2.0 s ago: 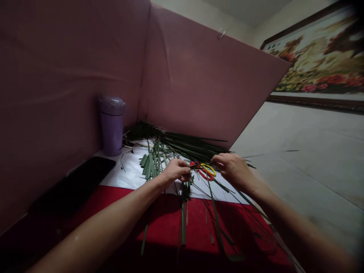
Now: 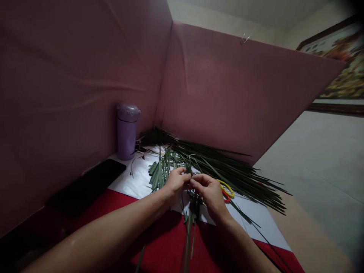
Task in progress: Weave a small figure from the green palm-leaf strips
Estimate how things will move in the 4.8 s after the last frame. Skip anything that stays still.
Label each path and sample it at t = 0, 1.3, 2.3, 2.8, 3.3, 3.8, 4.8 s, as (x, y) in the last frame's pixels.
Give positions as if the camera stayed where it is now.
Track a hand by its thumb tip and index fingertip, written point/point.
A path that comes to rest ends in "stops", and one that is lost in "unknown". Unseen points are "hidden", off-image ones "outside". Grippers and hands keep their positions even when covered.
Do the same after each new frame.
left hand: (195, 177)/(192, 174) (198, 180)/(199, 176) (197, 178)/(199, 174) (203, 176)/(200, 174) (199, 174)/(196, 176) (198, 173)/(191, 176) (196, 179)/(192, 181)
right hand: (190, 179)/(191, 181) (195, 180)/(197, 185) (194, 181)/(194, 187) (194, 181)/(195, 187) (193, 182)/(193, 188) (193, 182)/(192, 190) (194, 187)/(191, 188)

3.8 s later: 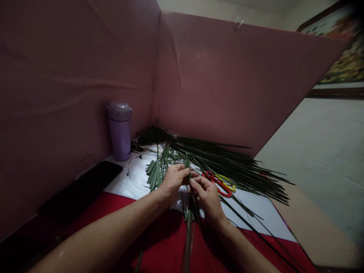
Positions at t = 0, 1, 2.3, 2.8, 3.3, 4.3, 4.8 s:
left hand: (195, 170)/(189, 173) (194, 176)/(191, 178) (194, 173)/(192, 177) (193, 174)/(192, 178) (193, 174)/(191, 179) (190, 172)/(187, 181) (189, 173)/(186, 183)

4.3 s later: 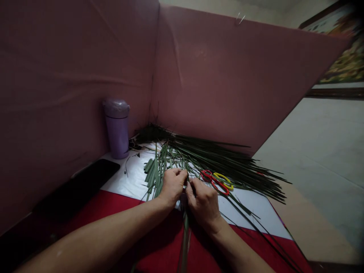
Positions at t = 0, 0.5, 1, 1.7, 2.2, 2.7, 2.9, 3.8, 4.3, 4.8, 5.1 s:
green palm-leaf woven figure: (187, 184) (187, 184) (186, 179) (185, 179) (185, 179) (186, 179) (186, 179) (186, 180) (193, 180) (189, 179) (188, 178)
left hand: (188, 170)/(185, 180) (187, 171)/(184, 181) (186, 164)/(184, 167) (184, 159)/(182, 163) (183, 157)/(181, 162) (185, 159)/(186, 162) (185, 162)/(186, 163) (183, 163)/(184, 166) (195, 169)/(194, 173) (193, 166)/(191, 172) (191, 164)/(188, 171)
right hand: (190, 184)/(189, 188) (190, 185)/(189, 193) (191, 184)/(190, 192) (188, 186)/(189, 194) (188, 186)/(189, 194) (189, 185)/(190, 193) (190, 184)/(189, 191) (191, 184)/(190, 190) (197, 179)/(197, 185) (190, 178)/(190, 186) (190, 178)/(193, 188)

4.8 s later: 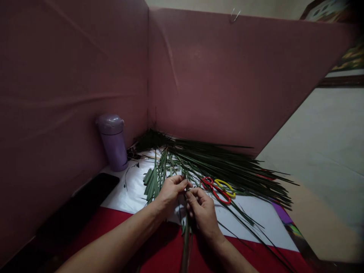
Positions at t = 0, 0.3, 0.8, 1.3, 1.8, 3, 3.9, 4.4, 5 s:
green palm-leaf woven figure: (187, 193) (187, 193) (186, 192) (187, 194) (191, 192) (195, 195) stops
left hand: (191, 180)/(190, 185) (188, 178)/(187, 184) (188, 178)/(188, 184) (190, 181)/(186, 187) (193, 182)/(191, 192) (199, 189)/(197, 204) (200, 194)/(197, 204) (203, 195)/(198, 206) (199, 193)/(201, 199)
right hand: (188, 193)/(189, 200) (188, 192)/(192, 202) (189, 192)/(192, 202) (189, 192)/(191, 199) (193, 175)/(197, 180) (196, 180)/(198, 185) stops

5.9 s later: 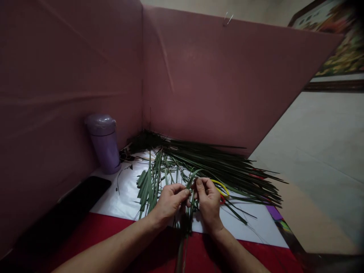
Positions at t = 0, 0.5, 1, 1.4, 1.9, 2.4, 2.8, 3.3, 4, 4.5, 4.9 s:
green palm-leaf woven figure: (192, 194) (191, 194) (192, 196) (190, 194) (189, 193) (189, 194) (190, 195) (190, 195) (186, 191) stops
left hand: (191, 190)/(189, 198) (190, 189)/(188, 199) (193, 192)/(190, 202) (190, 188)/(188, 199) (189, 187)/(187, 195) (190, 188)/(189, 196) (191, 188)/(189, 199) (190, 189)/(189, 198) (185, 183)/(185, 190) (182, 182)/(182, 188) (185, 184)/(184, 191)
right hand: (198, 181)/(196, 186) (200, 185)/(197, 178) (203, 184)/(198, 177) (201, 185)/(196, 181) (197, 185)/(195, 181) (197, 188)/(191, 180) (199, 187)/(191, 181) (200, 188)/(192, 184) (204, 178)/(201, 176) (202, 175)/(200, 173) (198, 172)/(197, 169)

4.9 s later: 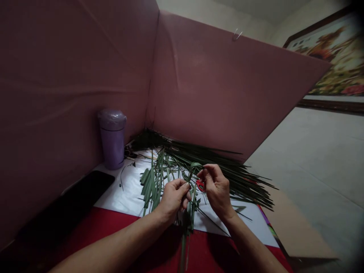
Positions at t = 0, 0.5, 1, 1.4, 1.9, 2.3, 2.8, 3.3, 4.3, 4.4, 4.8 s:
green palm-leaf woven figure: (191, 187) (191, 188) (194, 191) (195, 189) (197, 188) (199, 190) (202, 200) (194, 186) (195, 190) (194, 189) (192, 188)
left hand: (191, 182)/(189, 190) (194, 183)/(191, 192) (196, 186)/(193, 195) (196, 187)/(193, 195) (195, 185)/(196, 192) (198, 189)/(198, 196) (198, 203)/(199, 211) (194, 181)/(194, 188) (197, 184)/(193, 192) (196, 183)/(193, 192) (191, 180)/(190, 188)
right hand: (204, 172)/(202, 169) (199, 175)/(195, 173) (197, 177)/(197, 178) (206, 171)/(206, 170) (209, 170)/(208, 167) (209, 170)/(207, 165) (214, 179)/(209, 173) (206, 184)/(203, 179) (200, 185)/(197, 188) (199, 185)/(196, 185) (198, 186)/(193, 187)

